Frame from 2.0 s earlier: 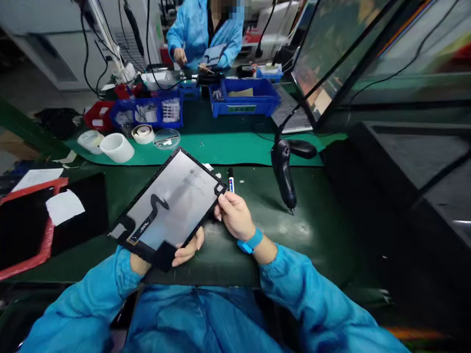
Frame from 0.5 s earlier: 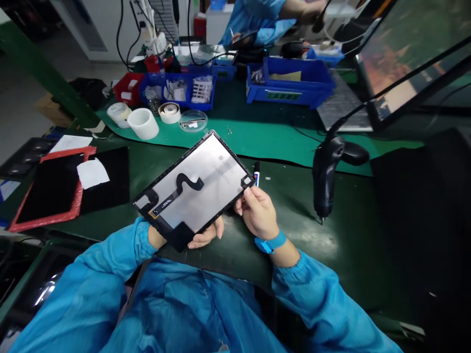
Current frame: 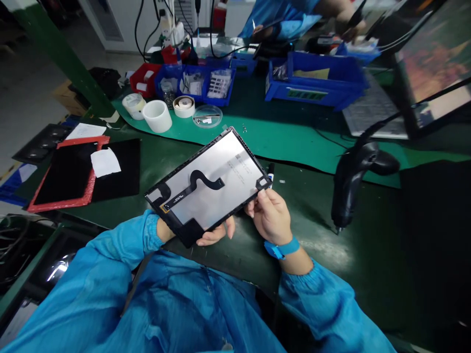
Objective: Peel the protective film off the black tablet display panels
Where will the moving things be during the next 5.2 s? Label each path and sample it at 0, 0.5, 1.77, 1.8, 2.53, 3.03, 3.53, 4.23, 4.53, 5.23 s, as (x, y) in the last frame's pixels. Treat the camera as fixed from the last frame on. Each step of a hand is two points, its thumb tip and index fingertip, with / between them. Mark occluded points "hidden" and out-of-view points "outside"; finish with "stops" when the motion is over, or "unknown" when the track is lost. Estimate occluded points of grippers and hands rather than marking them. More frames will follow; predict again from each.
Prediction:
black tablet display panel: (209, 185) (209, 183) (206, 183) (206, 183) (206, 183) (206, 184) (236, 192) (223, 174) stops
left hand: (221, 211)/(230, 237) (220, 209)/(230, 236) (217, 213)/(231, 233) (217, 213)/(231, 233) (217, 223)/(232, 233) (223, 213)/(226, 225) (207, 173)/(207, 176) (201, 165)/(203, 164) (203, 166)/(205, 163) (210, 175)/(207, 166)
right hand: (259, 189)/(255, 200) (258, 189)/(253, 198) (258, 190)/(252, 201) (258, 190)/(252, 201) (258, 190)/(251, 199) (258, 189)/(250, 199) (267, 184)/(247, 187) (261, 191)/(249, 188) (246, 198)/(240, 184) (242, 198)/(244, 179)

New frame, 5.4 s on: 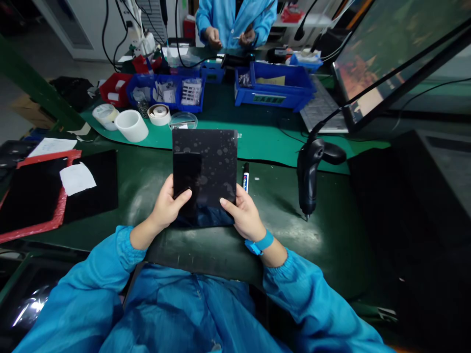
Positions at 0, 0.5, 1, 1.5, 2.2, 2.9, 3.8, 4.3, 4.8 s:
black tablet display panel: (205, 178) (214, 191) (221, 199) (222, 200) (221, 199) (217, 195) (214, 189) stops
clear protective film: hidden (214, 191) (221, 199) (223, 198) (227, 192) (226, 183) (221, 179) stops
left hand: (192, 189)/(187, 175) (197, 199)/(198, 183) (199, 208)/(203, 191) (199, 208)/(202, 192) (199, 207)/(201, 188) (198, 201)/(198, 187) (196, 196)/(194, 181) stops
right hand: (220, 199)/(221, 181) (249, 180)/(252, 164) (269, 174)/(271, 168) (272, 174)/(275, 176) (274, 173)/(274, 177) (266, 181)/(267, 185) (265, 183)/(266, 188) stops

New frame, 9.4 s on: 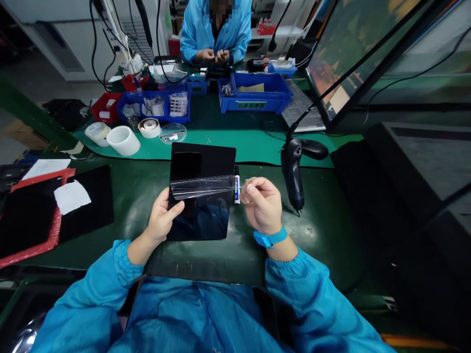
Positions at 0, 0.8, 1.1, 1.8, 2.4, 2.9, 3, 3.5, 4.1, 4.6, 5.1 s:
black tablet display panel: (200, 191) (200, 192) (200, 193) (193, 182) (193, 190) (193, 189) (193, 190) (187, 191) (179, 199) stops
left hand: (184, 201)/(182, 187) (184, 201)/(182, 188) (183, 199)/(181, 187) (171, 193)/(174, 180) (164, 187)/(170, 180) (157, 184)/(169, 180) (156, 183)/(169, 180) (159, 190)/(168, 180) (169, 214)/(170, 202) (165, 211)/(166, 207) (167, 206)/(170, 207)
right hand: (247, 186)/(250, 190) (247, 186)/(249, 189) (233, 186)/(233, 175) (224, 202)/(218, 179) (241, 193)/(219, 183) (240, 193)/(215, 187) (240, 193)/(215, 188) (222, 203)/(213, 188) (202, 221)/(197, 203) (200, 231)/(196, 207) (196, 237)/(192, 211)

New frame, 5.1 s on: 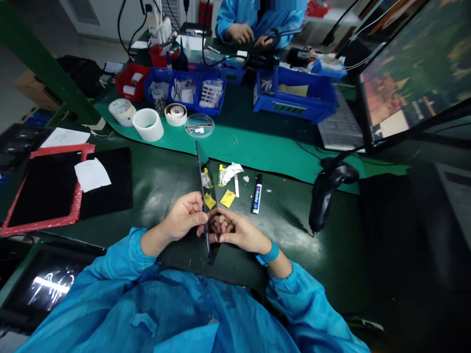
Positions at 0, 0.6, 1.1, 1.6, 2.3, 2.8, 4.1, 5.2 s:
black tablet display panel: (208, 204) (216, 174) (218, 173) (219, 170) (229, 164) (224, 156) (202, 144) (182, 133)
left hand: (205, 217)/(199, 212) (186, 205)/(182, 205) (195, 170)/(184, 165) (191, 173)/(184, 168) (194, 161)/(182, 135) (181, 153)/(182, 147) (136, 123)/(152, 98) (124, 92)/(127, 85)
right hand: (217, 241)/(211, 212) (249, 187)/(243, 175) (236, 180)/(238, 160) (240, 178)/(243, 161) (260, 173)/(263, 161) (281, 157)/(272, 154) (249, 193)/(254, 184) (237, 171)/(236, 160)

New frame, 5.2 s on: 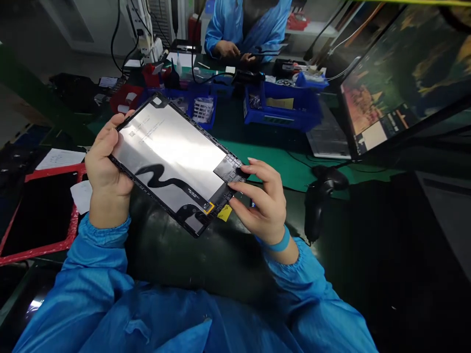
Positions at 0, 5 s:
black tablet display panel: (175, 163) (226, 190)
left hand: (119, 128)/(122, 120) (201, 178)/(195, 155)

